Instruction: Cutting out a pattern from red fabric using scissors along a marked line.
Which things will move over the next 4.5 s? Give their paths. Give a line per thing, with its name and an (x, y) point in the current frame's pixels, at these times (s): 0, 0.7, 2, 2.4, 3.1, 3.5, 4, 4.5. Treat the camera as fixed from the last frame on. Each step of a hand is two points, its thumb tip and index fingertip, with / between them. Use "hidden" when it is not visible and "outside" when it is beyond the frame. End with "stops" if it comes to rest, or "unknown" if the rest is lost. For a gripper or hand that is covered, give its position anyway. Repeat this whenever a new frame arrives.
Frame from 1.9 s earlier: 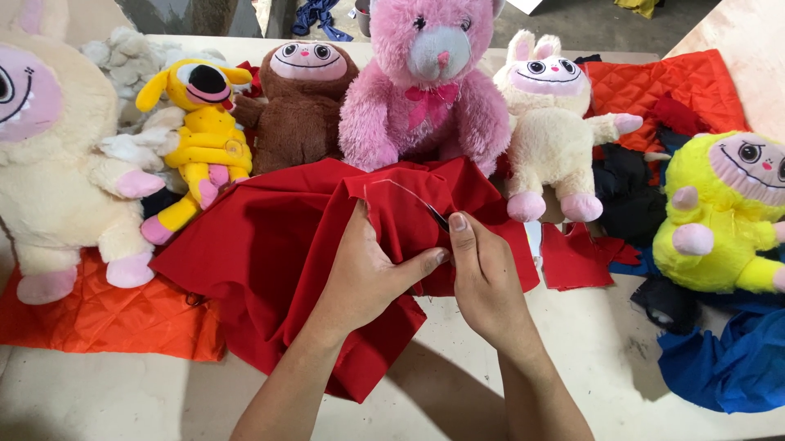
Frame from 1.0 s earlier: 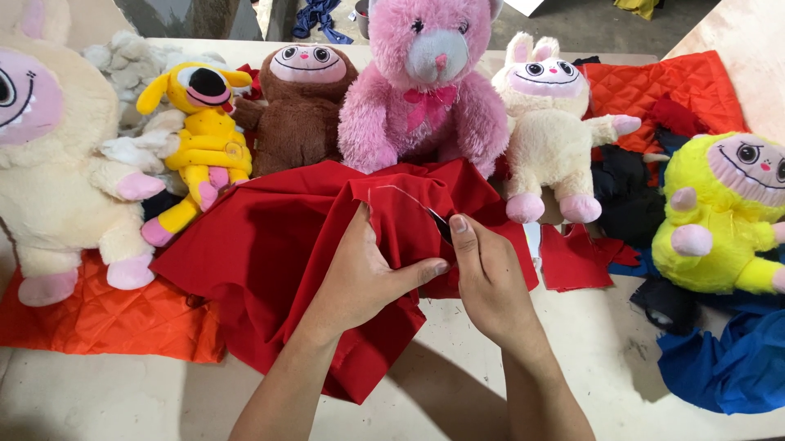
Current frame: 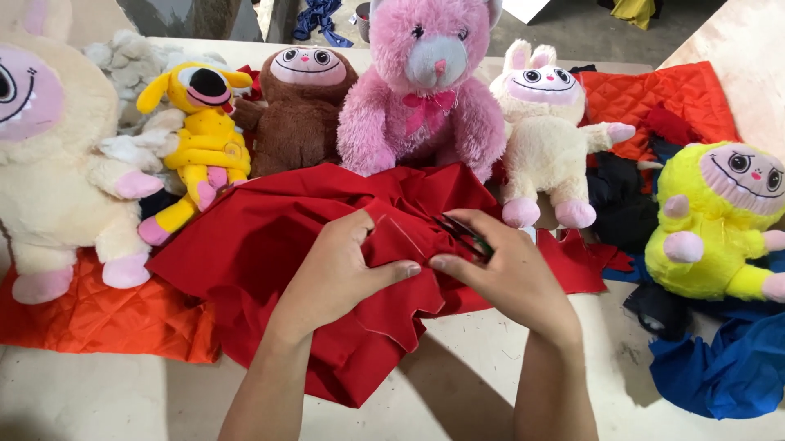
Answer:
small black thread snips: (469, 238) (477, 232) (437, 229) (435, 225) (435, 224) (436, 224) (436, 225) (456, 241)
left hand: (424, 266)/(410, 252) (383, 233)/(397, 211) (418, 240)/(417, 189) (422, 240)/(418, 192) (426, 245)/(424, 194) (427, 245)/(421, 190) (423, 246)/(396, 162) (402, 223)/(412, 195)
right hand: (439, 257)/(442, 216) (476, 235)/(449, 235) (447, 220)/(441, 257) (448, 215)/(439, 255) (444, 211)/(444, 257) (446, 211)/(447, 255) (447, 211)/(452, 257) (470, 226)/(467, 275)

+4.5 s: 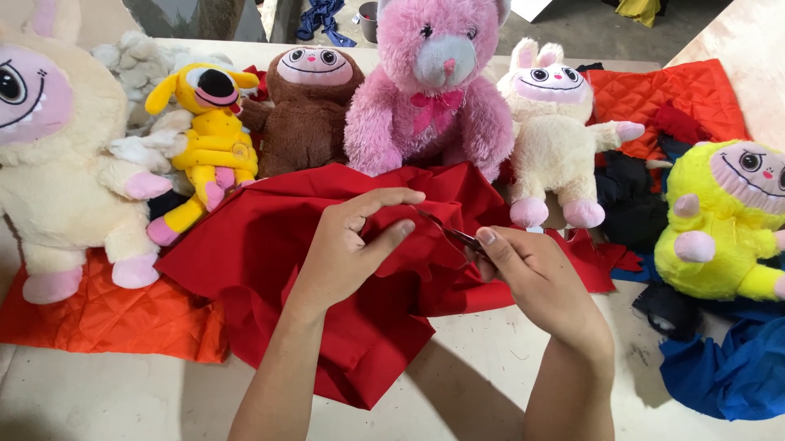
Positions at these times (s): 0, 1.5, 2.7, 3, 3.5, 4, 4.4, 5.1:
small black thread snips: (467, 241) (452, 236) (448, 236) (450, 237) (453, 242) (511, 248) (460, 250) (445, 242)
left hand: (415, 223)/(425, 195) (445, 264)/(436, 186) (445, 271)/(440, 187) (447, 272)/(449, 185) (452, 278)/(460, 190) (430, 239)/(450, 219) (432, 260)/(454, 221) (435, 262)/(449, 216)
right hand: (482, 226)/(479, 275) (460, 223)/(463, 271) (457, 223)/(466, 273) (461, 227)/(468, 275) (456, 228)/(472, 273) (531, 239)/(507, 259) (471, 249)/(466, 269) (453, 234)/(486, 271)

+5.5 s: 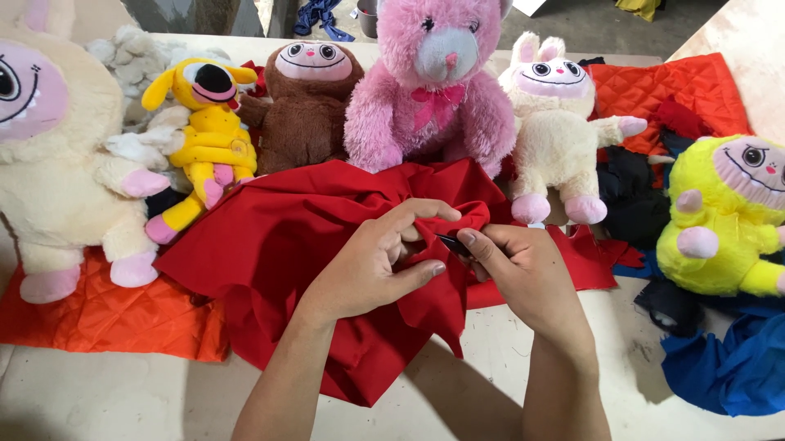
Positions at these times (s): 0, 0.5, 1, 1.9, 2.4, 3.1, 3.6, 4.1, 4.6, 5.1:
small black thread snips: (455, 245) (452, 246) (472, 266) (457, 286) (446, 292) (445, 302) (442, 307) (440, 305) (437, 300) (493, 272)
small red fabric pattern piece: hidden hidden hidden (403, 365) (405, 360) (402, 372) (401, 370) (399, 366) (396, 360) (424, 329)
left hand: (441, 264)/(457, 221) (442, 266)/(456, 223) (433, 264)/(448, 218) (430, 340)/(472, 240) (432, 340)/(474, 240) (428, 354)/(472, 243) (422, 356)/(468, 246) (418, 353)/(465, 246) (421, 349)/(471, 250) (458, 303)/(474, 197)
right hand: (465, 231)/(487, 275) (459, 235)/(483, 272) (477, 255)/(482, 283) (451, 284)/(465, 300) (443, 286)/(462, 310) (440, 295)/(462, 313) (444, 300)/(467, 315) (443, 299)/(463, 313) (439, 292)/(456, 304) (503, 265)/(468, 265)

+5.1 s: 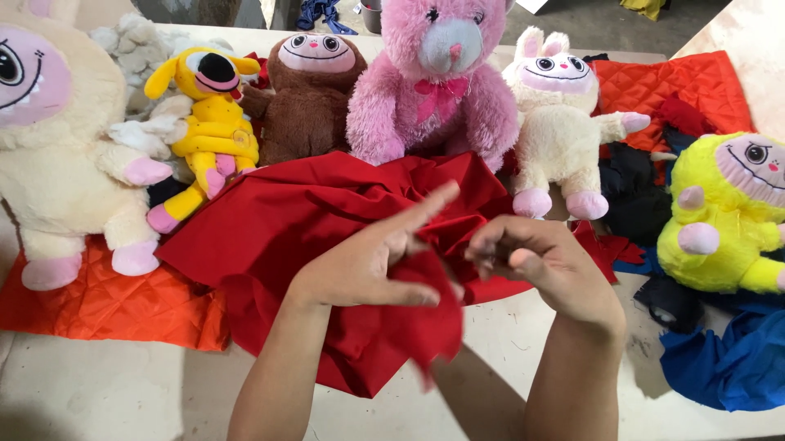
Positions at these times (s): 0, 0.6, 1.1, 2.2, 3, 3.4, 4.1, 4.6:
large red fabric: (319, 241) (319, 241) (319, 241) (319, 241) (362, 260) (348, 256) (341, 258) (366, 274)
small black thread snips: (493, 261) (535, 211) (486, 233) (555, 201) (612, 234) (497, 251) (465, 247) (638, 235)
small red fabric pattern piece: (423, 316) (450, 231) (441, 284) (511, 213) (575, 254) stops
left hand: (457, 292)/(475, 187) (407, 201)/(422, 220) (433, 276)/(446, 276) (426, 249)/(435, 206) (410, 208)/(404, 167) (351, 174)/(363, 162) (333, 250)/(342, 182) (388, 408)/(425, 370)
right hand: (503, 253)/(468, 255) (503, 221)/(500, 216) (453, 246)/(461, 260) (522, 202)/(526, 205) (587, 236)/(600, 235) (471, 264)/(472, 234) (455, 252)/(465, 233) (603, 246)/(597, 243)

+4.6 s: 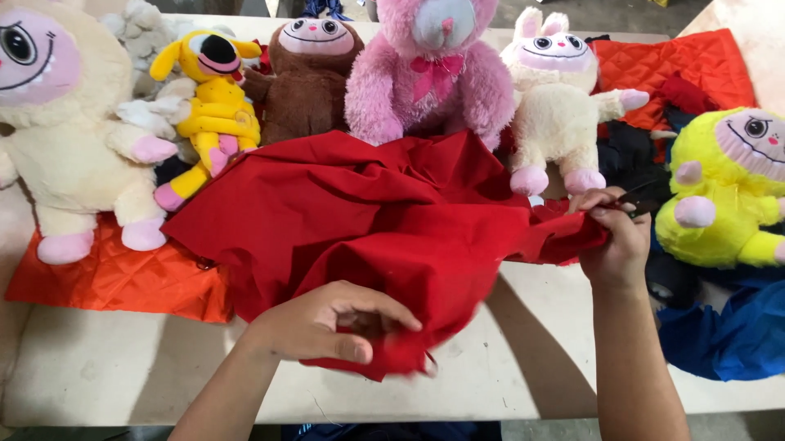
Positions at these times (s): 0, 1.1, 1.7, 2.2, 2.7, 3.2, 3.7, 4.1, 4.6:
large red fabric: (356, 233) (356, 223) (344, 245) (338, 232) (343, 208) (340, 215) (338, 207) (338, 213) (340, 213)
small black thread snips: (628, 202) (505, 225) (518, 239) (496, 186) (415, 264) (438, 330) (502, 224) (511, 214) (507, 217)
left hand: (375, 355)/(415, 328) (361, 350)/(362, 358) (414, 259)/(386, 216) (382, 186)/(359, 174) (363, 152)/(350, 148) (371, 156)/(354, 147) (375, 238)/(392, 230) (401, 234)/(399, 233) (392, 274)/(404, 251)
right hand: (594, 215)/(588, 212) (505, 233)/(496, 232) (501, 262)/(506, 233) (499, 186)/(492, 176) (403, 299)/(411, 283) (435, 360)/(405, 348) (488, 246)/(482, 234) (494, 223)/(498, 223) (488, 224)/(510, 217)

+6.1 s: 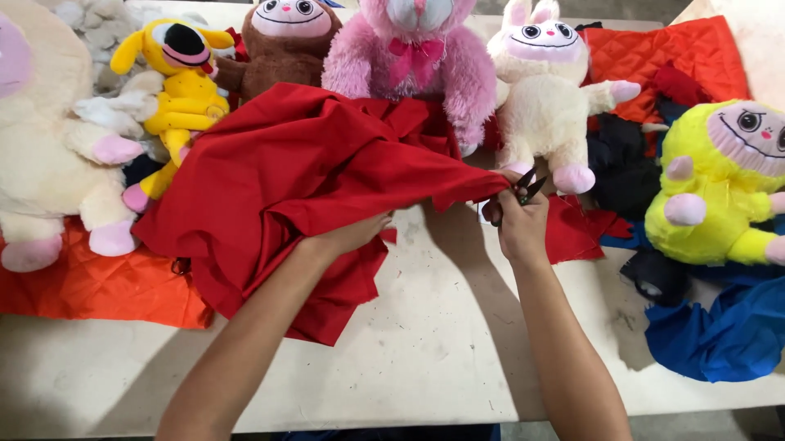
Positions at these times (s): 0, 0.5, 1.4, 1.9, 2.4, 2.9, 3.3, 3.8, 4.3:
large red fabric: (307, 190) (315, 218) (316, 232) stops
small black thread snips: (527, 189) (519, 214) (496, 204) (489, 231) (468, 227) (490, 208) (497, 203) (495, 205) (483, 211)
left hand: (400, 249)/(390, 248) (361, 333)/(346, 363) (388, 304)/(373, 211) (386, 273)/(361, 200) (421, 264)/(422, 225) (422, 314)/(411, 229) (420, 317)/(413, 236) (411, 261)/(408, 194) (408, 298)/(394, 214)
right hand: (494, 188)/(491, 172) (493, 232)/(482, 222) (472, 201)/(485, 198) (464, 248)/(470, 228) (448, 241)/(459, 197) (468, 211)/(478, 195) (489, 209)/(491, 196) (489, 209)/(495, 189) (482, 225)/(484, 209)

